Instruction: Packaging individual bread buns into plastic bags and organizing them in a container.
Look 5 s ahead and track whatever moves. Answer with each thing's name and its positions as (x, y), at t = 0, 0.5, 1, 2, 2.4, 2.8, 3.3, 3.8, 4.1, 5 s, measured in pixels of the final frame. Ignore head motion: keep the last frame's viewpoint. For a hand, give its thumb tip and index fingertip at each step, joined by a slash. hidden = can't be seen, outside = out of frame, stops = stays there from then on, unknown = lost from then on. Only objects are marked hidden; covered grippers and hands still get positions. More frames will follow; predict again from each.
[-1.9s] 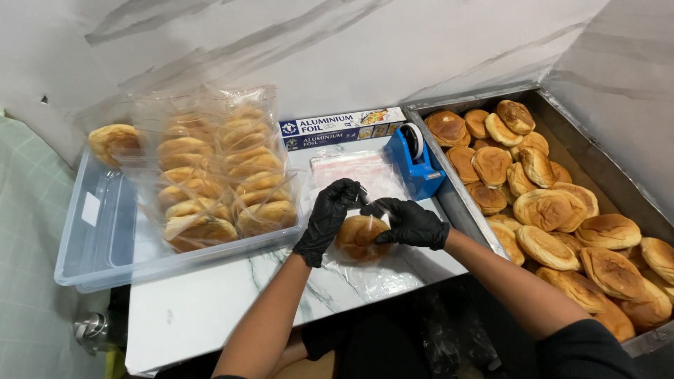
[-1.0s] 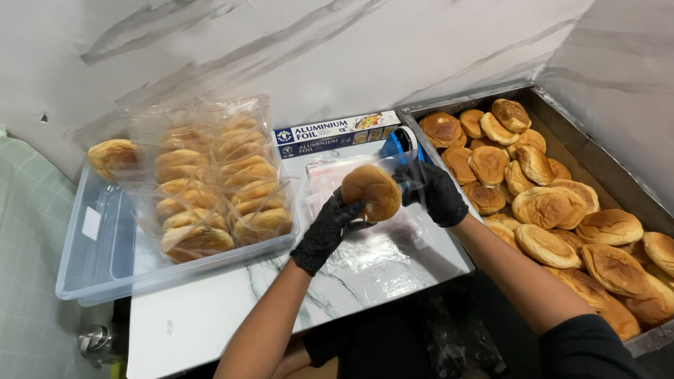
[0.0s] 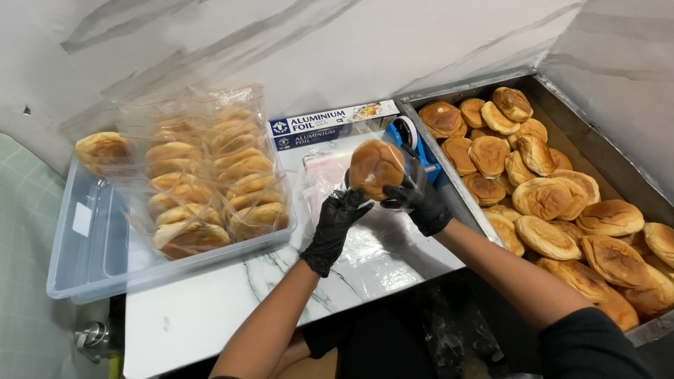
bread bun in clear plastic bag: (377, 169) (380, 168) (374, 169) (371, 176) (361, 180) (356, 178) (336, 172) (352, 172) (357, 175) (352, 183)
left hand: (351, 193)/(355, 181) (374, 203)/(352, 166) (354, 184)/(347, 168) (384, 211)/(371, 188) (378, 188)/(368, 183) (367, 189)/(359, 180) (344, 177)/(340, 171) (348, 184)/(351, 176) (347, 174)/(362, 176) (340, 175)/(345, 169)
right hand: (407, 167)/(407, 154) (393, 174)/(409, 155) (384, 172)/(388, 158) (407, 190)/(390, 164) (391, 193)/(388, 169) (391, 194)/(389, 179) (456, 175)/(395, 165) (382, 186)/(381, 178) (391, 183)/(390, 169) (412, 159)/(408, 152)

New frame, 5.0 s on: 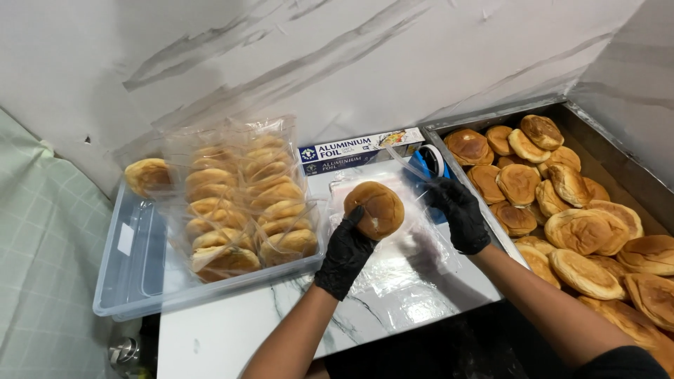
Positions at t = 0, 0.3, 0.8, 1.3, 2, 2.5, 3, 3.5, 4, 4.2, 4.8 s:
bread bun in clear plastic bag: (374, 210) (376, 207) (403, 220) (405, 223) (397, 221) (91, 202) (142, 184) (150, 179) (148, 188) stops
left hand: (363, 201)/(367, 195) (365, 204)/(363, 192) (377, 213)/(376, 194) (376, 212)/(367, 201) (398, 231)/(384, 207) (65, 219)/(22, 194) (130, 184)/(117, 165) (139, 172)/(127, 156) (129, 206)/(128, 215) (172, 224)/(165, 202) (125, 191)/(117, 179)
right hand: (435, 187)/(431, 180) (409, 213)/(398, 206) (424, 191)/(421, 190) (425, 194)/(419, 194) (431, 193)/(426, 191) (395, 245)/(385, 231) (393, 244)/(382, 227) (392, 234)/(381, 221) (391, 238)/(380, 222) stops

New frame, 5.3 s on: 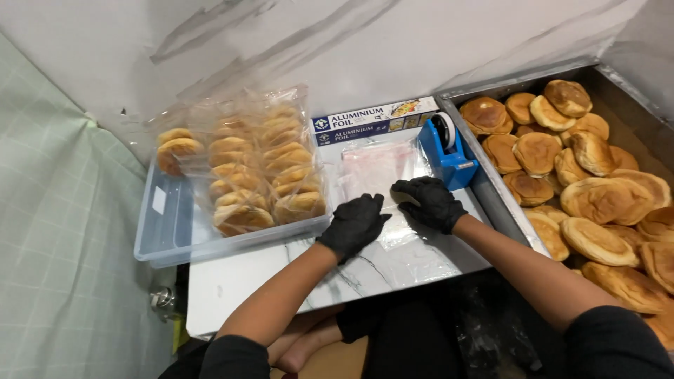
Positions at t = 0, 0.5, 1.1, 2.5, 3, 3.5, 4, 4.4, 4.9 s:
round golden bread bun: (597, 199) (597, 199) (597, 199) (597, 199) (597, 199) (587, 195) (577, 191) (568, 128) (413, 173)
clear plastic bag: (381, 193) (385, 186) (397, 175) (406, 181) (401, 195) (405, 213) (399, 216) (402, 213) (404, 214)
left hand: (387, 218)/(382, 197) (372, 182)/(364, 179) (380, 183)/(379, 170) (382, 188)/(384, 188) (373, 183)/(377, 187) (373, 186)/(379, 182) (372, 177)/(382, 182) (380, 180)/(390, 188) (389, 188)/(395, 200)
right hand: (399, 205)/(391, 184) (401, 191)/(400, 185) (415, 171)/(445, 133) (430, 162)/(427, 165) (426, 159)/(429, 179) (591, 129)/(601, 124) (568, 190)/(598, 183) (560, 131)/(607, 113) (419, 172)/(428, 139)

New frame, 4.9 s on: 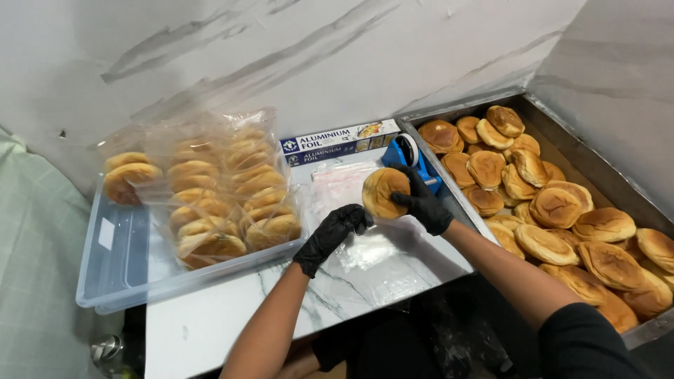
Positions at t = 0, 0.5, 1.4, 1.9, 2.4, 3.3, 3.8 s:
round golden bread bun: (385, 194) (391, 195) (380, 215) (373, 226) (380, 215) (384, 192) (382, 200)
clear plastic bag: (381, 234) (388, 239) (379, 229) (374, 232) (378, 221) (378, 200) (384, 200)
left hand: (363, 209)/(369, 221) (365, 207)/(372, 220) (352, 201)/(351, 207) (348, 198)/(345, 207) (342, 194)/(335, 191) (350, 201)/(345, 185) (371, 210)/(361, 185)
right hand: (390, 192)/(395, 161) (396, 198)/(397, 163) (391, 208)/(382, 185) (377, 219)/(370, 196) (376, 199)/(378, 188) (403, 186)/(408, 187) (404, 184)/(399, 186)

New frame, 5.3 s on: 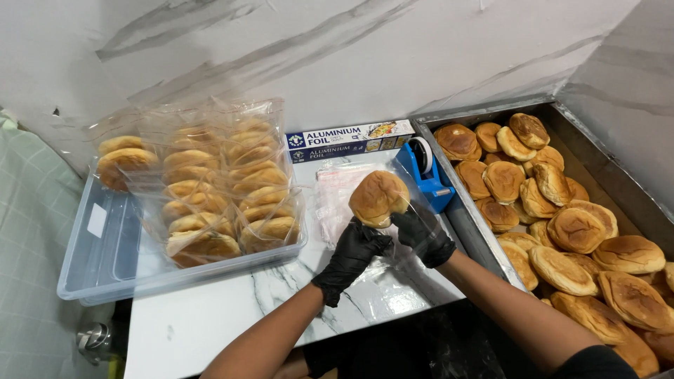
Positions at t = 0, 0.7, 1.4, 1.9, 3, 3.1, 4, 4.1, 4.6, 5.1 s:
round golden bread bun: (379, 198) (384, 190) (377, 212) (356, 195) (386, 224) (383, 222) (388, 224) (385, 221) (382, 218) (378, 215)
clear plastic bag: (389, 204) (394, 200) (395, 213) (372, 185) (380, 210) (380, 208) (387, 208) (383, 206) (383, 200) (380, 197)
left hand: (394, 235)/(378, 224) (400, 244)/(388, 237) (377, 218)/(373, 200) (361, 207)/(353, 192) (372, 225)/(370, 200) (363, 211)/(362, 197) (388, 235)/(385, 204) (384, 231)/(380, 201) (380, 231)/(378, 202) (376, 226)/(373, 200)
right hand: (391, 215)/(397, 212) (396, 213)/(403, 206) (401, 201)/(391, 198) (446, 184)/(434, 169) (418, 192)/(413, 194) (412, 188)/(406, 190) (445, 188)/(453, 162) (406, 222)/(414, 193) (372, 260)/(365, 213) (412, 197)/(420, 164)

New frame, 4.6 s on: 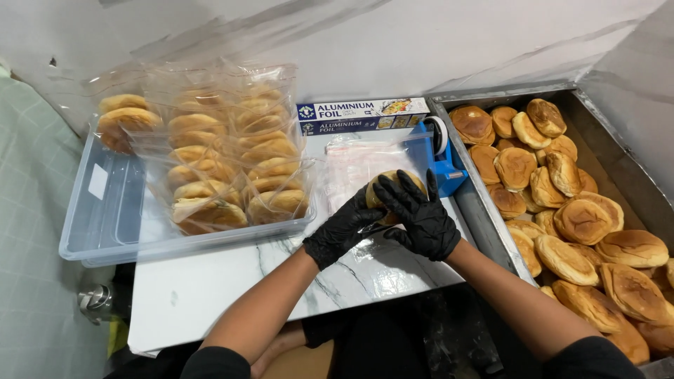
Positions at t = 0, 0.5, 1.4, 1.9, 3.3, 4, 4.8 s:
round golden bread bun: (395, 196) (392, 192) (397, 197) (412, 180) (376, 177) (396, 179) (377, 178)
clear plastic bag: (397, 178) (395, 174) (396, 182) (412, 166) (371, 163) (406, 165) (376, 164)
left hand: (393, 209)/(392, 180) (389, 204)/(387, 177) (349, 165)/(370, 154) (381, 196)/(376, 194) (374, 176)/(362, 160) (427, 231)/(416, 190) (396, 204)/(369, 162)
right hand: (381, 238)/(377, 190) (426, 176)/(437, 143) (430, 167)/(419, 163) (442, 159)/(431, 155) (425, 174)/(421, 172) (406, 189)/(409, 178) (377, 231)/(388, 181)

